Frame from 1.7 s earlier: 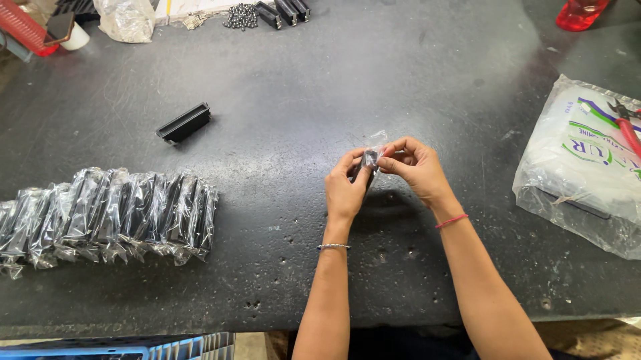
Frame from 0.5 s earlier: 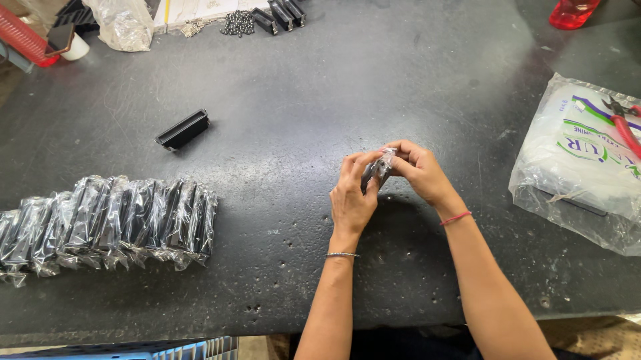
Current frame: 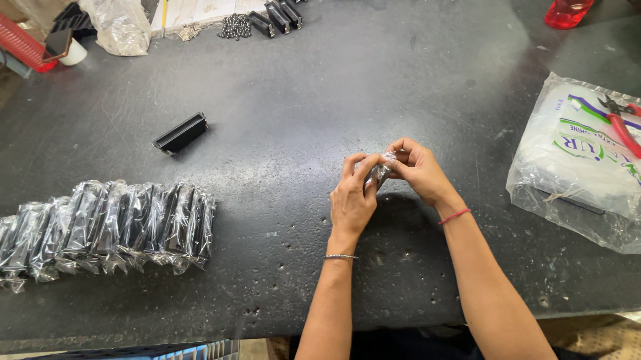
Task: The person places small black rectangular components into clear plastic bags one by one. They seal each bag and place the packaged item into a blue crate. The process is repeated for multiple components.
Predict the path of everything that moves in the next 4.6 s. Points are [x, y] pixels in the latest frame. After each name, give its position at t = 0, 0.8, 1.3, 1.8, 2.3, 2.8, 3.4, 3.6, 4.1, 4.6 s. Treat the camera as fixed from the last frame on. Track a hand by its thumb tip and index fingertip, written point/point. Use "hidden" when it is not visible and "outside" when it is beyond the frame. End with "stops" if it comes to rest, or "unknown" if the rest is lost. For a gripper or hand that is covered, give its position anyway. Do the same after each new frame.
left hand: [373, 176]/[377, 156] [376, 173]/[376, 157] [373, 180]/[378, 164] [383, 177]/[374, 173] [385, 174]/[361, 169] [379, 174]/[358, 163] stops
right hand: [386, 160]/[387, 156] [388, 162]/[379, 157] [384, 159]/[379, 153] [384, 161]/[383, 158] [388, 171]/[380, 167] [385, 178]/[373, 170] [385, 165]/[376, 156] [385, 168]/[376, 158] [388, 165]/[378, 163] [390, 172]/[377, 166]

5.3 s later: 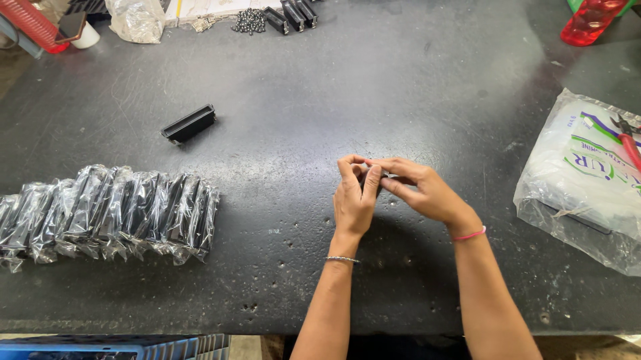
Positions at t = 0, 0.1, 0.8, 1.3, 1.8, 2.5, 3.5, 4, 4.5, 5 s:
black component wrapped in clear plastic: [373, 180] [370, 178] [350, 158] [136, 183] [135, 184] [142, 194] stops
black rectangular component: [189, 124] [189, 124] [189, 124] [189, 124] [189, 124] [189, 124] [189, 124] [189, 124] [211, 118] [373, 160]
left hand: [375, 166]/[362, 162] [370, 163]/[358, 160] [364, 177]/[342, 149] [169, 175]/[132, 155] [169, 165]/[140, 148] [184, 180]/[184, 147] [209, 177]/[171, 162] [246, 126]/[225, 114] [224, 113]/[224, 115] [378, 181]/[377, 172]
right hand: [381, 184]/[370, 167] [375, 185]/[363, 165] [390, 158]/[384, 140] [390, 163]/[386, 156] [390, 163]/[386, 158] [391, 164]/[386, 158] [395, 165]/[390, 159] [395, 162]/[390, 158] [395, 160]/[389, 156] [398, 158]/[391, 153]

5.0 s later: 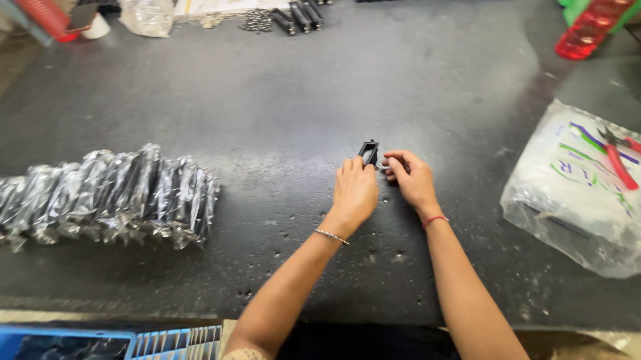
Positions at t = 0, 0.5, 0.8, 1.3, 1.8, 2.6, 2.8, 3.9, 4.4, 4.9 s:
black rectangular component: [366, 160] [377, 171] [377, 171] [377, 171] [381, 167] [335, 155] [336, 156] [361, 164] [358, 153] [373, 173]
left hand: [370, 181]/[369, 172] [328, 150]/[334, 156] [319, 219]/[342, 244] [260, 204]/[288, 233] [329, 144]/[335, 145] [315, 149]/[325, 145] [315, 150]/[325, 146] [364, 165]/[364, 151] [357, 160]/[334, 151] [373, 190]/[373, 174]
right hand: [390, 159]/[384, 155] [406, 150]/[402, 145] [362, 177]/[319, 193] [315, 180]/[310, 202] [377, 174]/[393, 152] [354, 168]/[358, 163] [352, 169]/[357, 166] [371, 167]/[366, 151] [366, 157]/[383, 138] [494, 237]/[494, 228]

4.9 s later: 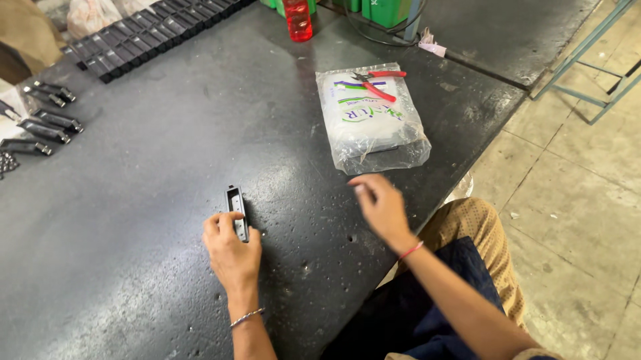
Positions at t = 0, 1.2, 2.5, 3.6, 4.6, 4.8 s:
left hand: [250, 229]/[238, 216] [252, 214]/[230, 210] [364, 136]/[361, 121] [383, 141]/[379, 112] [259, 176]/[258, 172] [243, 175]/[241, 173]
right hand: [358, 187]/[353, 182] [363, 119]/[359, 117] [372, 112]/[371, 105] [368, 207]/[369, 206] [226, 227]/[221, 209] [219, 200]/[209, 165]

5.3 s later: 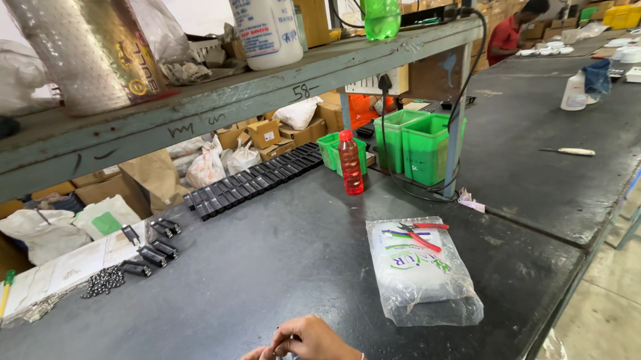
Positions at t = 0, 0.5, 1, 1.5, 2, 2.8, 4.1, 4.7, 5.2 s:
small clear plastic bag: hidden [282, 355] [289, 352] outside outside outside outside outside [331, 301]
left hand: [271, 322]/[269, 322] [269, 332]/[266, 334] [272, 330]/[267, 332] [269, 352]/[275, 351] [271, 349]/[272, 351] [277, 345]/[283, 350] [258, 352]/[269, 358] [287, 349]/[294, 353] [338, 358]/outside
right hand: [282, 347]/[276, 346] [289, 338]/[288, 340] [291, 333]/[291, 334] [300, 331]/[292, 338] [299, 338]/[299, 336] [296, 328]/[297, 333] [309, 308]/[315, 333] outside [307, 304]/[310, 278]

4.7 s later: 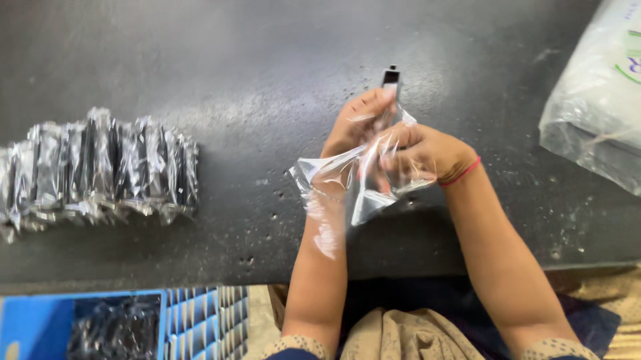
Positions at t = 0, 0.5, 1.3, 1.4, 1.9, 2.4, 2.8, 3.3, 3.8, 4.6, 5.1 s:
black rectangular component: [388, 102] [388, 102] [388, 102] [388, 102] [389, 116] [405, 105] [397, 123] [389, 89] [389, 82] [399, 80] [381, 87]
small clear plastic bag: [356, 180] [482, 70] [344, 88] [338, 84] [340, 68] [317, 82] [349, 90] [345, 65] [371, 69] [372, 72] [375, 90]
left hand: [387, 96]/[393, 105] [439, 137]/[425, 159] [315, 82]/[313, 84] [303, 86]/[290, 81] [346, 104]/[345, 68] [316, 107]/[312, 67] [343, 112]/[344, 71] [372, 118]/[372, 92] [397, 112]/[398, 101] [409, 117]/[407, 107] [426, 114]/[422, 104]
right hand: [387, 162]/[369, 163] [452, 56]/[479, 17] [360, 139]/[372, 68] [359, 142]/[370, 68] [379, 115]/[374, 83] [409, 106]/[406, 86] [401, 112]/[393, 106] [407, 91]/[393, 82] [411, 89]/[398, 80] [421, 79]/[400, 75] [404, 93]/[386, 82]

